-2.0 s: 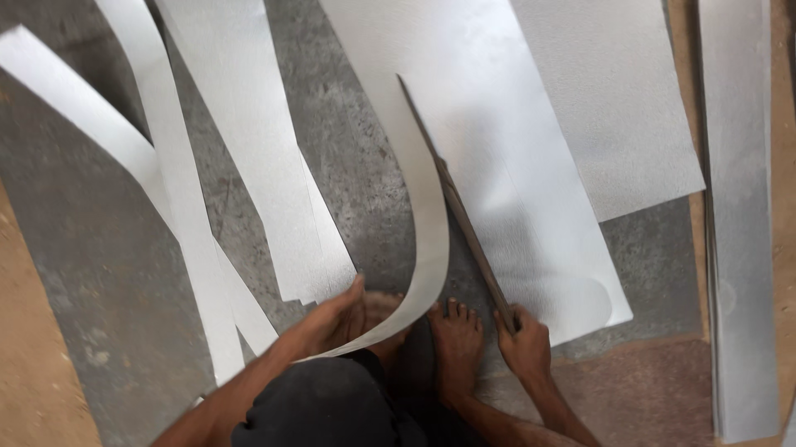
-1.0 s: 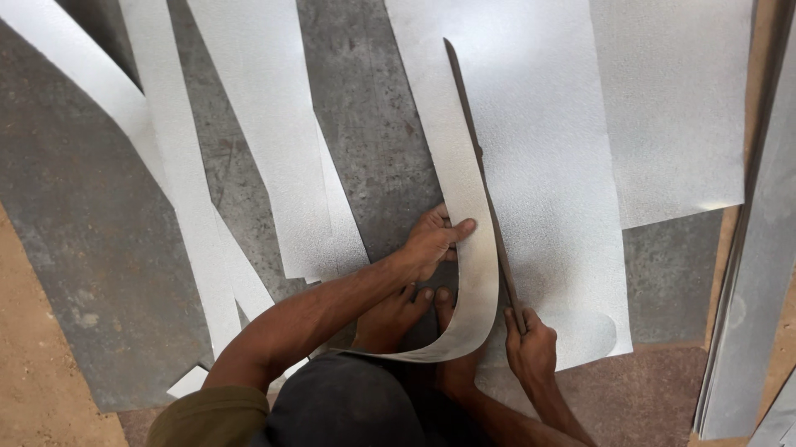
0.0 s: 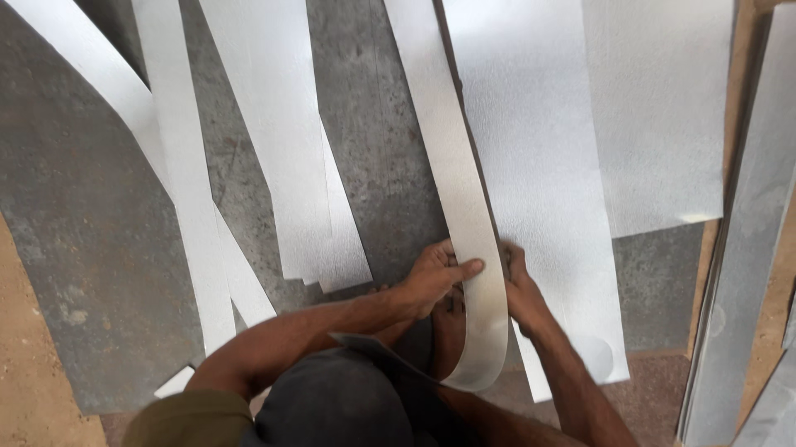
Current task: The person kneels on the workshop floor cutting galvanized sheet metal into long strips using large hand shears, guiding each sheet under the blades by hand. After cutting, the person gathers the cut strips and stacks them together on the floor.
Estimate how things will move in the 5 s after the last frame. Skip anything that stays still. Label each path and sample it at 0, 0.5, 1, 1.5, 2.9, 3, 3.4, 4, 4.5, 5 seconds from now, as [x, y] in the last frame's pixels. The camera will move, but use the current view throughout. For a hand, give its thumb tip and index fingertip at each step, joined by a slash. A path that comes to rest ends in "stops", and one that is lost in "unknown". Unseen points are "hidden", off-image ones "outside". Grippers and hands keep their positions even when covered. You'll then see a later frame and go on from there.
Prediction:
large metal hand shears: [469, 124] [466, 116] [459, 115] [433, 152] [449, 222] [450, 221] [480, 247] [483, 248] [479, 247] [474, 249]
narrow galvanized metal strip: [466, 211] [461, 205] [445, 187] [187, 106] [177, 155] stops
galvanized metal sheet with dented end: [537, 161] [537, 161] [537, 161] [537, 161] [420, 41] [433, 38] [439, 62] [454, 99] [458, 103] [458, 87]
left hand: [479, 262]/[483, 255] [475, 257]/[478, 248] [452, 224]/[455, 219] [391, 262]/[394, 236] [420, 189]/[419, 175] [427, 189]/[425, 174] [425, 125]/[424, 107] [440, 151]/[433, 131] [440, 152]/[432, 135] [434, 148]/[427, 137]
right hand: [487, 270]/[507, 248] [481, 260]/[489, 253] [477, 232]/[485, 245] [475, 292]/[498, 277] [451, 286]/[473, 263] [462, 284]/[484, 262] [463, 345]/[468, 330] [510, 375]/[498, 369] [505, 373]/[502, 378] [503, 376]/[508, 399]

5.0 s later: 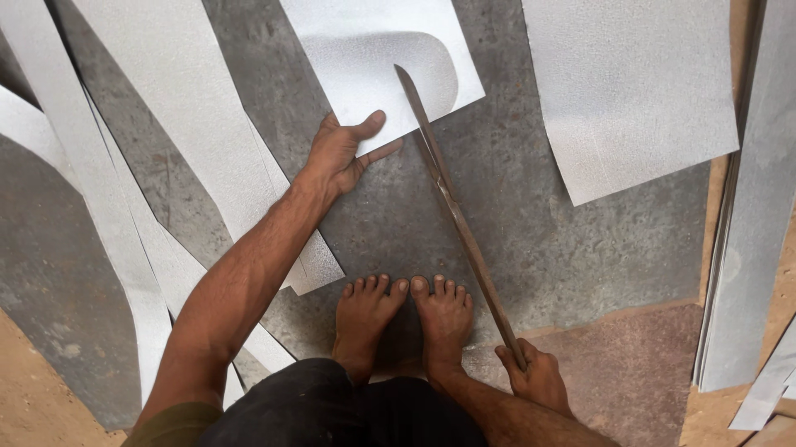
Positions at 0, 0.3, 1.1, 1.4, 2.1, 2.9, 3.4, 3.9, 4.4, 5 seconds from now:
large metal hand shears: [456, 217] [454, 216] [457, 214] [455, 213] [444, 175] [431, 142] [410, 80] [411, 76] [391, 27] [415, 95]
galvanized metal sheet with dented end: [376, 50] [377, 49] [387, 85] [388, 82] [452, 183] stops
wide tapered metal strip: hidden hidden hidden hidden [399, 159] [378, 137] [378, 130] [375, 120] [379, 132] [352, 136]
left hand: [382, 120]/[376, 106] [388, 131]/[384, 119] [428, 235]/[435, 225] [394, 166]/[397, 163] [407, 192]/[412, 186] [420, 222]/[426, 218] [424, 228]/[432, 222] [423, 220]/[430, 214] [427, 234]/[437, 228] [310, 237]/[343, 241]
right hand: [498, 347]/[507, 367] [501, 346]/[502, 357] [507, 339]/[512, 325] [489, 336]/[501, 356] [482, 312]/[492, 301] [475, 295]/[489, 278] [458, 246]/[483, 213] [457, 227]/[461, 217] [439, 207]/[457, 195] [460, 234]/[473, 235]

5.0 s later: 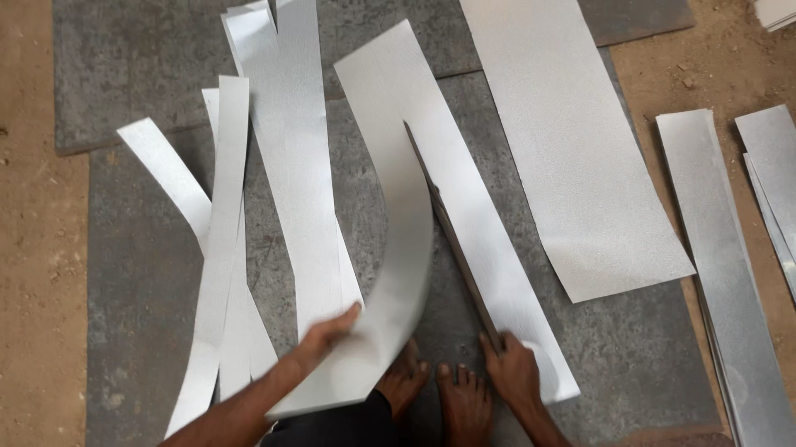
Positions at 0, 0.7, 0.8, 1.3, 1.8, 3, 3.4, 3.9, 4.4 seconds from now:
large metal hand shears: [449, 230] [486, 285] [480, 280] [475, 271] [467, 246] [435, 238] [436, 242] [440, 234] [440, 234]
galvanized metal sheet with dented end: [483, 230] [483, 230] [483, 230] [483, 230] [483, 230] [483, 230] [483, 230] [499, 269] [490, 245]
wide tapered metal strip: [405, 242] [449, 278] [447, 279] [447, 274] [445, 276] [366, 269] [348, 257] [301, 200] [297, 187]
left hand: [364, 310]/[384, 327] [461, 302]/[462, 296] [462, 306]/[464, 300] [460, 301]/[462, 296] [462, 307]/[465, 303] [365, 268]/[366, 253] [341, 238]/[340, 231] [297, 159]/[272, 160] [422, 308]/[419, 293]
right hand: [482, 337]/[494, 344] [531, 422]/[539, 415] [526, 418]/[530, 406] [519, 402]/[522, 411] [508, 378]/[513, 372] [459, 359]/[488, 358] [459, 365]/[484, 359] [510, 382]/[561, 349] [548, 336]/[555, 335]

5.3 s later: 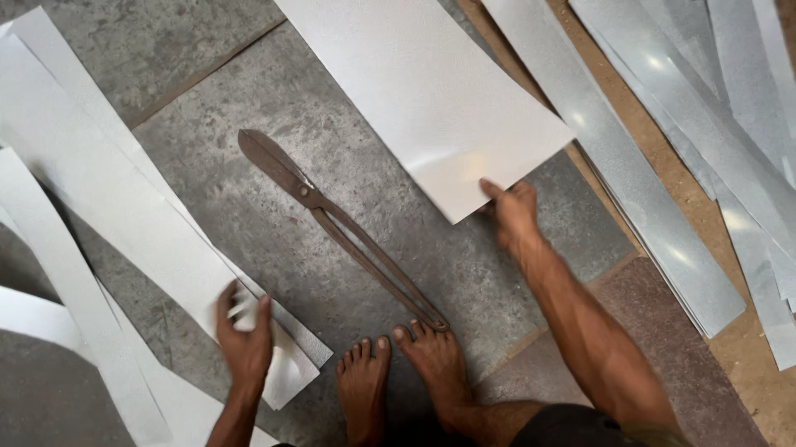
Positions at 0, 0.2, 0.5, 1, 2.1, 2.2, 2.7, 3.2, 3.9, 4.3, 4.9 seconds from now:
large metal hand shears: [331, 217] [331, 217] [331, 217] [331, 217] [327, 219] [323, 214] [448, 305] [435, 282] stops
large galvanized metal sheet: [410, 75] [394, 139] [407, 175] [443, 165] [349, 83] [321, 79] [327, 132] [368, 157] [373, 165] [363, 163] [363, 166]
left hand: [270, 297]/[236, 280] [331, 239]/[359, 243] [381, 226]/[397, 251] [395, 220]/[415, 236] [371, 247]/[371, 236] [356, 240]/[356, 224] [336, 216]/[325, 199] [365, 225]/[351, 206] [363, 227]/[353, 210] [358, 224]/[353, 215] [362, 230]/[357, 223]
right hand: [485, 186]/[482, 180] [434, 273]/[434, 264] [460, 310]/[452, 299] [466, 301]/[467, 300] [423, 311]/[432, 281] [434, 302]/[443, 277] [412, 343]/[406, 331] [418, 346]/[412, 335] stops

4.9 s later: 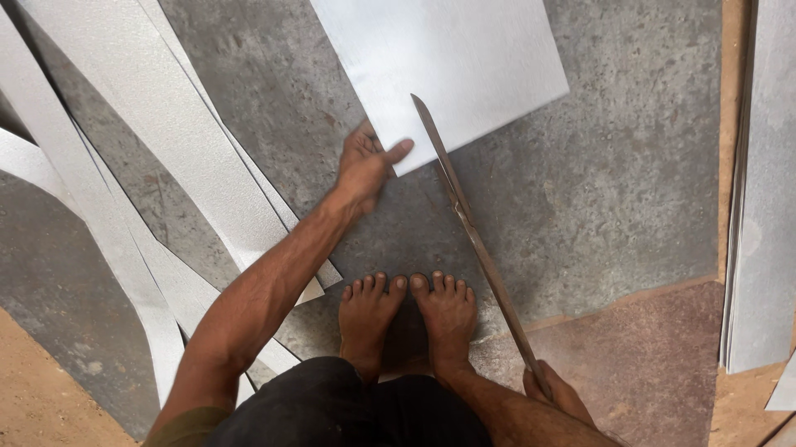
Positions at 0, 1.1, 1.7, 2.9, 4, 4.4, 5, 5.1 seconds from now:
large metal hand shears: [476, 246] [470, 236] [463, 225] [411, 128] [380, 69] [381, 75] [458, 193] [461, 191]
large galvanized metal sheet: [442, 60] [444, 94] [453, 100] [392, 236] stops
narrow galvanized metal strip: hidden [427, 207] [432, 222] [401, 181] [396, 167] [323, 146] [423, 212] [424, 213]
left hand: [412, 148]/[407, 133] [413, 177]/[408, 179] [432, 225]/[431, 223] [436, 244]/[440, 238] [434, 239]/[442, 235] [308, 214]/[335, 231] [402, 174]/[419, 169] [421, 164]/[427, 151]
right hand: [428, 290]/[423, 279] [513, 362]/[517, 370] [515, 346]/[515, 350] [478, 277]/[492, 248] [445, 228]/[455, 213] [442, 206]/[454, 210] [501, 303]/[506, 311] [506, 299]/[508, 308]

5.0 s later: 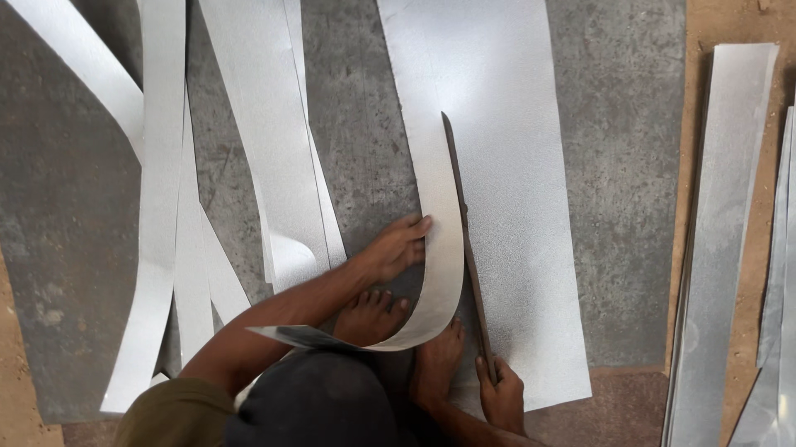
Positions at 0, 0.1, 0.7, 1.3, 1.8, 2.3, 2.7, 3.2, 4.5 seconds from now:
large metal hand shears: [469, 246] [471, 246] [467, 234] [459, 202] [450, 185] [425, 192] [424, 196] [424, 196] [455, 230]
large galvanized metal sheet: [507, 186] [507, 186] [507, 186] [507, 186] [507, 186] [507, 186] [513, 231] [529, 209] [456, 59]
narrow galvanized metal strip: [444, 248] [447, 248] [451, 254] [449, 254] [442, 253] [199, 136] [149, 182] [157, 151] [157, 151]
left hand: [429, 217]/[440, 219] [447, 213]/[451, 206] [451, 254]/[453, 248] [452, 271]/[455, 267] [441, 274]/[445, 268] [382, 273]/[383, 258] [387, 313]/[394, 298] [390, 279]/[391, 270] [426, 157]/[429, 142]
right hand: [478, 359]/[480, 371] [483, 358]/[480, 369] [477, 350]/[478, 354] [474, 321]/[475, 316] [463, 294]/[470, 295] [446, 317]/[464, 308] [516, 335]/[580, 312] [593, 291]/[591, 301] [467, 326]/[487, 319]

